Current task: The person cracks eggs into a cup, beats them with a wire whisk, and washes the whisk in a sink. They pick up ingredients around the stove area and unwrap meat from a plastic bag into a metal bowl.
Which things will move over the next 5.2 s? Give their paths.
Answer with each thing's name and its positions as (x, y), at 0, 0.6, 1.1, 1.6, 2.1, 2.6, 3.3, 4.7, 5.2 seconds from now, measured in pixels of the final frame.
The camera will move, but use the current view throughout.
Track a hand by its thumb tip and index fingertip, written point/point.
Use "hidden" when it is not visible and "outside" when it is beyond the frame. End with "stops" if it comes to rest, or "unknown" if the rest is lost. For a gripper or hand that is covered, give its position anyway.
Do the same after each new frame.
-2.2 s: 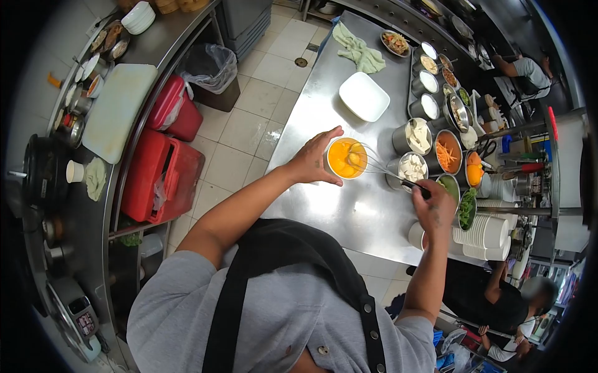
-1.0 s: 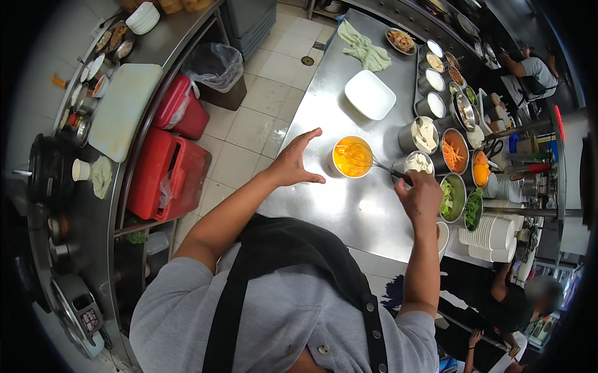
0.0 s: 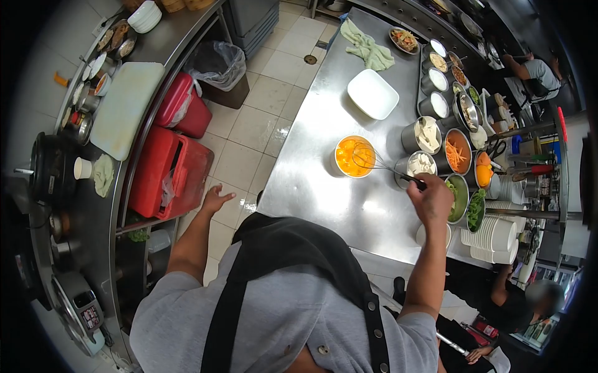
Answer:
wire whisk with black handle: (389, 168) (378, 170) (395, 169) (375, 168) (397, 166) (376, 170) (397, 166) (370, 168) (368, 165)
left hand: (234, 196)/(220, 187) (234, 206)/(222, 200) (234, 206)/(222, 202) (235, 206)/(223, 202) (236, 206)/(225, 201) (236, 207)/(224, 203) (236, 205)/(224, 201) (232, 209)/(221, 205) (203, 200)/(198, 199)
right hand: (416, 183)/(420, 178) (405, 189)/(405, 188) (421, 189)/(424, 184) (401, 184)/(402, 183) (426, 185)/(431, 179) (405, 182)/(407, 182) (426, 187)/(428, 184) (393, 187)/(396, 172) (378, 170)/(380, 165)

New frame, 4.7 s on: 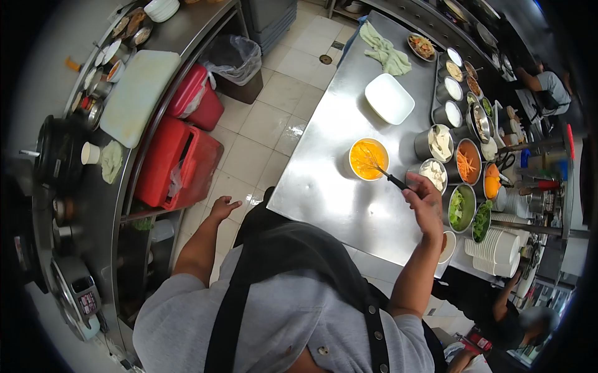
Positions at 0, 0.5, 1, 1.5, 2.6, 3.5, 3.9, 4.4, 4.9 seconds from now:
wire whisk with black handle: (384, 173) (383, 169) (407, 165) (384, 168) (375, 171) (395, 166) (363, 189) (403, 186) (368, 190)
left hand: (241, 204)/(229, 199) (211, 193)/(206, 191) (195, 155)/(194, 153) (299, 122)/(325, 99) (350, 144)/(403, 148) (356, 132)/(406, 145) (353, 140)/(404, 150) (363, 121)/(411, 131) (365, 84)/(402, 91)
right hand: (406, 193)/(409, 178) (392, 175)/(395, 170) (416, 155)/(411, 161) (386, 158)/(384, 166) (377, 171)/(376, 172) (401, 172)/(397, 172) (372, 204)/(366, 196) (414, 205)/(406, 198) (376, 208)/(371, 201)

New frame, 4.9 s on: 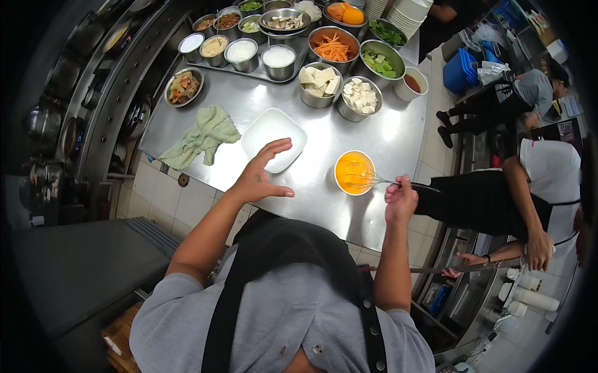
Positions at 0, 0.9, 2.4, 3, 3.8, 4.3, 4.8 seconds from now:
wire whisk with black handle: (389, 182) (384, 183) (416, 180) (386, 178) (401, 177) (381, 175) (418, 175)
left hand: (292, 196)/(292, 146) (261, 188)/(254, 150) (244, 179)/(233, 148) stops
right hand: (407, 177)/(399, 180) (396, 176)/(388, 180) (441, 178)/(429, 178) (403, 173)/(395, 175) (413, 172)/(406, 174) (390, 167)/(384, 171) (444, 172)/(432, 174)

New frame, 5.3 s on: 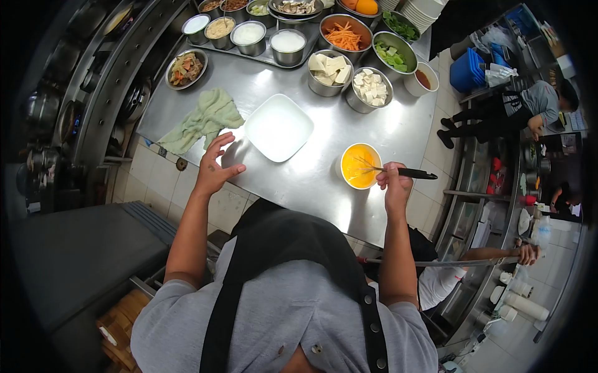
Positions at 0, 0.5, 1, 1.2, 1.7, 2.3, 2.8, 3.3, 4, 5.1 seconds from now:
wire whisk with black handle: (388, 170) (428, 175) (388, 169) (388, 175) (433, 174) (388, 174) (436, 177) (388, 174) (439, 180) (438, 180)
right hand: (391, 165)/(385, 166) (455, 176)/(443, 176) (392, 167)/(389, 167) (397, 168)/(390, 172) (461, 173)/(449, 174) (398, 167)/(391, 170) (463, 179)/(451, 177) (396, 168)/(390, 170) (458, 181)/(449, 179) (456, 181)/(447, 179)

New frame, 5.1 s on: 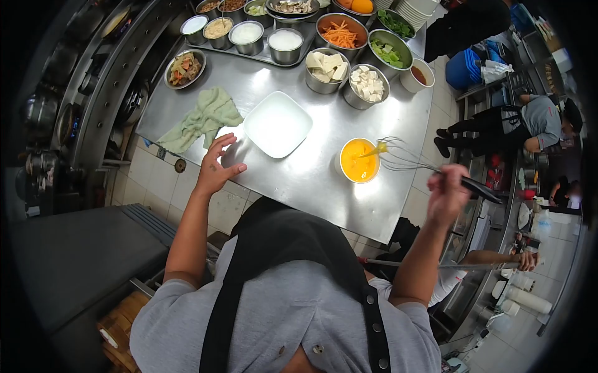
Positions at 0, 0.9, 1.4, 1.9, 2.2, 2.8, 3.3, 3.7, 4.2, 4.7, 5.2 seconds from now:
wire whisk with black handle: (436, 170) (432, 170) (404, 166) (391, 172) (432, 168) (390, 164) (406, 169) (460, 169) (385, 168) (413, 168) (415, 166)
right hand: (454, 171)/(446, 169) (461, 173)/(448, 172) (411, 164)/(406, 164) (407, 166)/(399, 169) (458, 167)/(447, 168) (390, 161)/(389, 161) (427, 165)/(417, 167) (493, 177)/(479, 170) (385, 165)/(382, 166) (437, 163)/(428, 166) (425, 163)/(418, 164)

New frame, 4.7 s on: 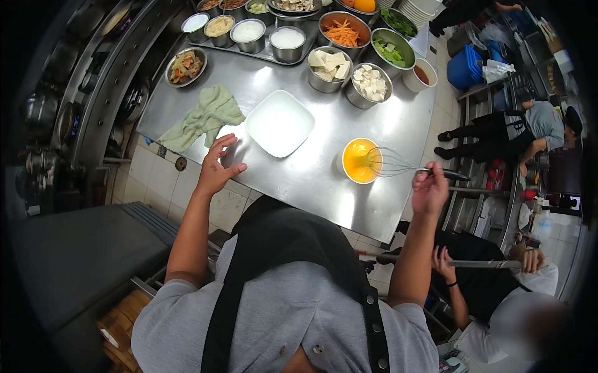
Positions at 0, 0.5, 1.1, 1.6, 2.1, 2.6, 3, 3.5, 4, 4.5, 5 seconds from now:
wire whisk with black handle: (416, 168) (418, 166) (400, 170) (442, 170) (389, 167) (446, 167) (398, 160) (411, 163) (428, 161) (399, 167) (453, 165)
left hand: (246, 167)/(236, 140) (247, 166)/(239, 139) (246, 165)/(237, 138) (250, 163)/(240, 135) (250, 161)/(241, 134) (258, 156)/(248, 128) (255, 152)/(242, 127) (260, 148)/(248, 124) (262, 146)/(249, 120) (264, 143)/(252, 119) (265, 141)/(253, 116)
right hand: (440, 163)/(430, 166) (428, 164)/(421, 164) (421, 165)/(412, 168) (462, 170)/(450, 167) (403, 161)/(394, 164) (475, 172)/(463, 169) (403, 155)/(398, 158) (433, 158)/(423, 161) (438, 159)/(430, 160) (414, 159)/(407, 164) (483, 168)/(471, 165)

